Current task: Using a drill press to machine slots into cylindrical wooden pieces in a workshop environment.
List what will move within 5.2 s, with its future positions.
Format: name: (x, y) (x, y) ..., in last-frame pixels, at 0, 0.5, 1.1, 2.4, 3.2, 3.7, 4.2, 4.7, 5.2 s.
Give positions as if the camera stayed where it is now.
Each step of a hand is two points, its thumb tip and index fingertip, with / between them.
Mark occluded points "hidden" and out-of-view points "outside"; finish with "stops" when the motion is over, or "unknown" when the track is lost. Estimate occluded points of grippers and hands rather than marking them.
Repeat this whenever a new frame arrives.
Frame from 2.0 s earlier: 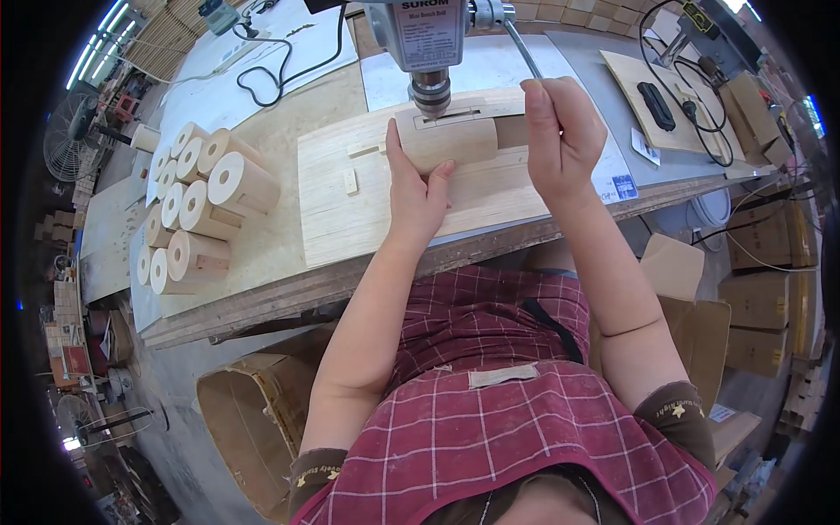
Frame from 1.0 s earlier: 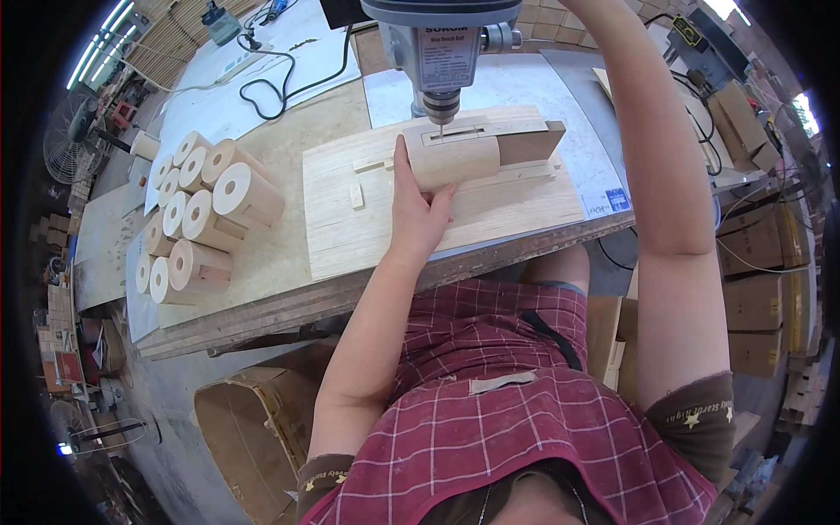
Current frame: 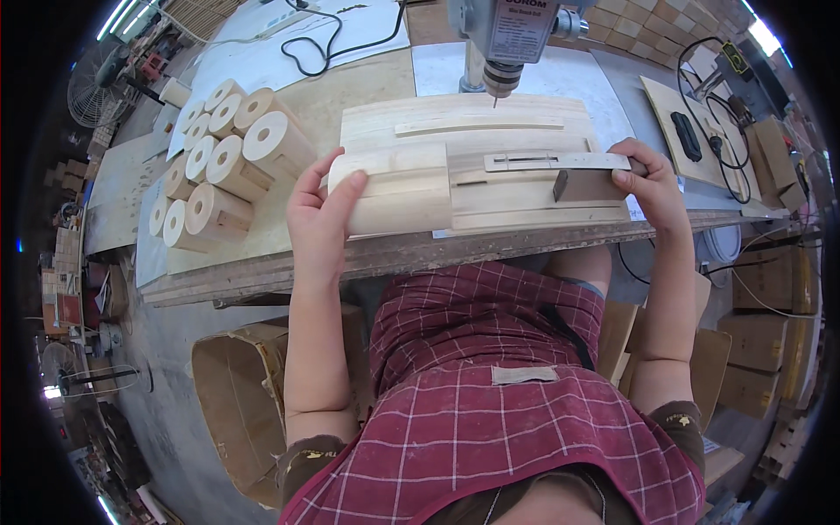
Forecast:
wooden cylinder with bored hole: (391, 192) (470, 189) (488, 134) (468, 136) (466, 138) (483, 136) (498, 137) stops
wooden jig with slotted guide: (575, 180) (551, 180) (555, 130) (537, 133) (537, 135) (552, 134) (566, 135) (551, 133) (564, 135)
metal drill press feed lever: hidden hidden hidden (604, 22) (584, 70) (603, 14) (601, 40) (582, 70) (604, 26)
left hand: (359, 174)/(340, 149) (404, 157)/(422, 147) (478, 157)/(429, 108) (463, 164)/(414, 115) (463, 162)/(414, 114) (480, 160)/(430, 112) (495, 159)/(445, 111) stops
right hand: (611, 175)/(609, 157) (566, 182)/(567, 163) (557, 134)/(566, 112) outside/(646, 10) (573, 108)/(573, 108) outside (621, 40)/(616, 51) (574, 107)/(574, 107) (613, 12)/(625, 27)

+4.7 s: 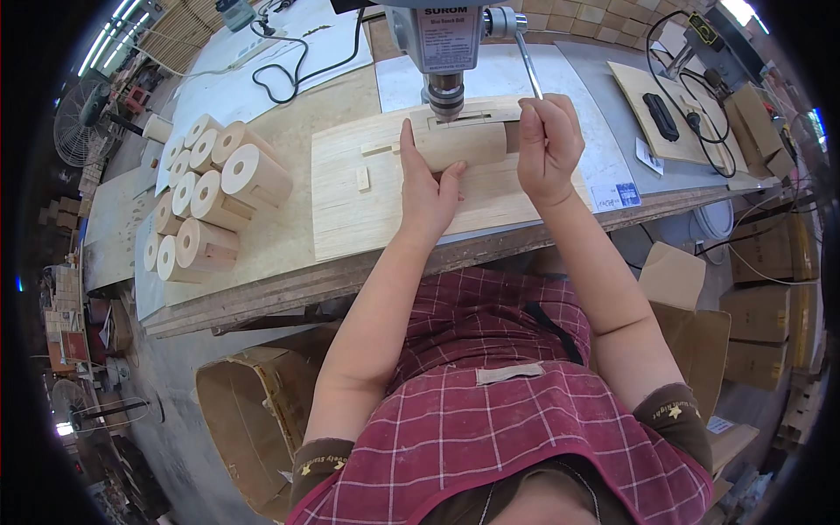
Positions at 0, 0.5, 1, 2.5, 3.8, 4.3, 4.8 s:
wooden cylinder with bored hole: (459, 143) (458, 143) (458, 144) (443, 169) (429, 150) stops
wooden jig with slotted guide: (513, 133) (527, 133) (528, 134) (515, 154) (500, 135) (498, 136) (491, 137)
metal drill press feed lever: (529, 66) (539, 16) (518, 4) hidden hidden (538, 26) (527, 63)
left hand: (459, 167)/(405, 126) (459, 168)/(405, 125) (449, 171)/(404, 119) (398, 162)/(393, 143) (427, 173)/(373, 132) stops
right hand: (524, 105)/(524, 105) outside/(563, 13) outside (527, 156)/(533, 136) outside (558, 13)/(560, 17) (529, 104)/(526, 101)

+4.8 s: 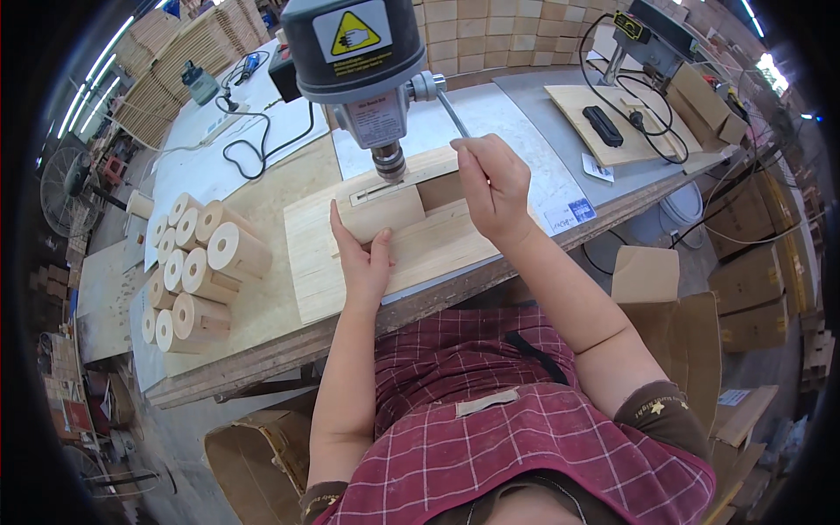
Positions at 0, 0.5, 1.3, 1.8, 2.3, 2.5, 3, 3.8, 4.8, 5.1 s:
wooden cylinder with bored hole: (382, 210) (383, 208) (411, 199) (412, 199) (410, 197) (411, 198) (412, 199) (322, 282) (229, 303) (231, 306)
wooden jig with slotted guide: (441, 188) (449, 185) (473, 178) (455, 182) (472, 177) (473, 178) (472, 178) (477, 220) (488, 199) (497, 200)
metal drill press feed lever: (454, 117) (453, 103) (450, 94) (455, 119) (450, 83) hidden hidden hidden hidden hidden
left hand: (386, 231)/(333, 201) (387, 231)/(334, 201) (415, 220)/(360, 191) (415, 220)/(360, 190) (415, 220)/(361, 190) (416, 220)/(362, 190) (409, 226)/(359, 186) (291, 274)/(280, 259) (233, 310)/(214, 290) (251, 301)/(225, 285)
right hand: (461, 154)/(457, 153) (467, 120)/(466, 122) (461, 101)/(472, 119) (455, 157)/(454, 156) (460, 67)/(468, 69) outside (466, 102)/(468, 92) (514, 203)/(512, 188) (515, 196)/(514, 175) (508, 201)/(513, 163)

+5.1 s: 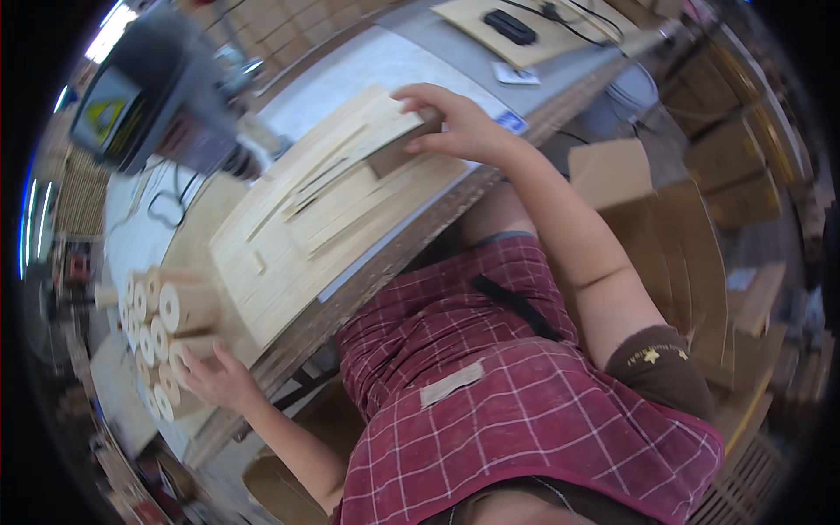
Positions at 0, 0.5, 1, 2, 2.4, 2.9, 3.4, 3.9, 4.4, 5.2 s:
wooden cylinder with bored hole: hidden hidden hidden hidden hidden (612, 186) (398, 319) (277, 263) (277, 251) (306, 217)
wooden jig with slotted guide: (391, 150) (371, 152) (371, 152) (371, 152) (371, 152) (371, 152) (371, 152) (367, 156) (372, 166) (360, 165)
left hand: (212, 344)/(184, 341) (314, 288)/(292, 266) (321, 286)/(302, 260) (366, 298)/(353, 265) (376, 295)/(360, 266) (452, 287)/(450, 253) (418, 362)/(386, 301) (274, 290)/(229, 268) (274, 276)/(230, 255) (318, 248)/(248, 220)
right hand: (409, 145)/(399, 102) (635, 189)/(634, 186) (585, 309)/(588, 311) (542, 325)/(541, 318) (560, 302)/(563, 296) (629, 226)/(642, 190) (444, 331)/(334, 250) (399, 139)/(392, 102) (400, 148)/(393, 130) (375, 162)/(366, 139)

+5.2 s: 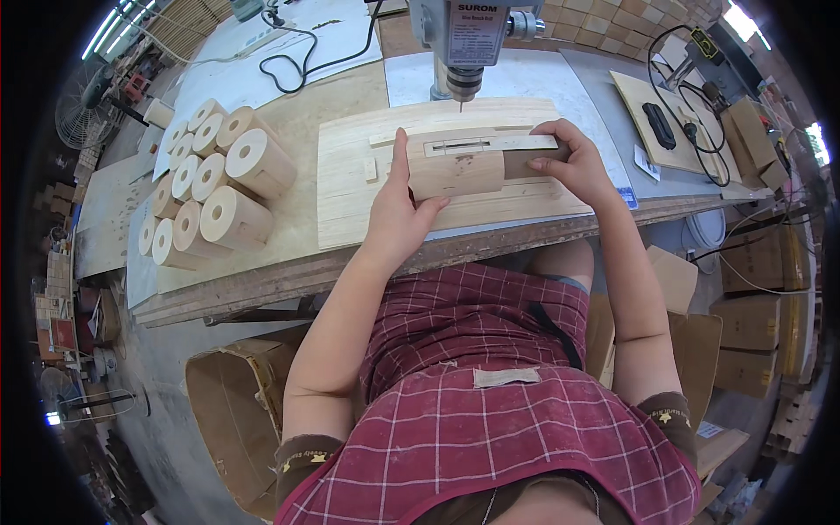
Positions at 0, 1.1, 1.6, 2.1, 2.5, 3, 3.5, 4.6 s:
wooden cylinder with bored hole: (454, 167) (440, 146) (441, 144) (442, 143) (440, 144) (440, 143) (471, 140) (471, 141)
wooden jig with slotted guide: (525, 159) (512, 135) (512, 136) (511, 135) (512, 136) (511, 136) (538, 137) (523, 135)
metal drill press feed lever: hidden hidden hidden (556, 38) (555, 63) (556, 62) (554, 13) (549, 68)
left hand: (444, 200)/(396, 131) (451, 171)/(387, 122) (452, 172)/(390, 122) (450, 169)/(389, 121) (451, 172)/(389, 122) (450, 169)/(388, 122) (474, 164)/(418, 118) (474, 164)/(416, 118)
right hand: (532, 164)/(536, 141) (543, 80)/(546, 30) outside (574, 41)/(576, 38) (556, 92)/(557, 103) (558, 85)/(561, 98) outside (542, 107)/(545, 108)

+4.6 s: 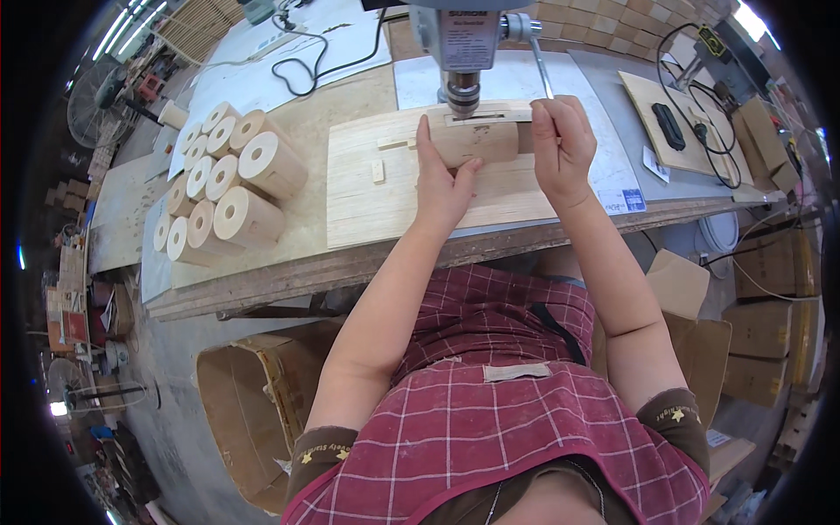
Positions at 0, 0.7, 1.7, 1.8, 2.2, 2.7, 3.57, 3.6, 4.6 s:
wooden cylinder with bored hole: (474, 140) (474, 142) (387, 207) (399, 206) (462, 175) (462, 144) (442, 145) stops
wooden jig with slotted guide: (525, 134) (542, 135) (528, 187) (526, 188) (532, 166) (529, 135) (511, 136) stops
metal drill press feed lever: (542, 68) (536, 9) hidden hidden hidden hidden (536, 10) (537, 9) (543, 67)
left hand: (476, 163)/(420, 119) (466, 170)/(421, 119) (355, 185)/(341, 171) (365, 183)/(357, 173) (423, 165)/(415, 147) (455, 166)/(407, 123) (439, 167)/(391, 126) stops
right hand: (537, 106)/(539, 107) outside (570, 185)/(569, 167) (564, 187)/(564, 169) (542, 170)/(548, 149) (530, 137)/(539, 114) outside outside (538, 109)/(536, 108)

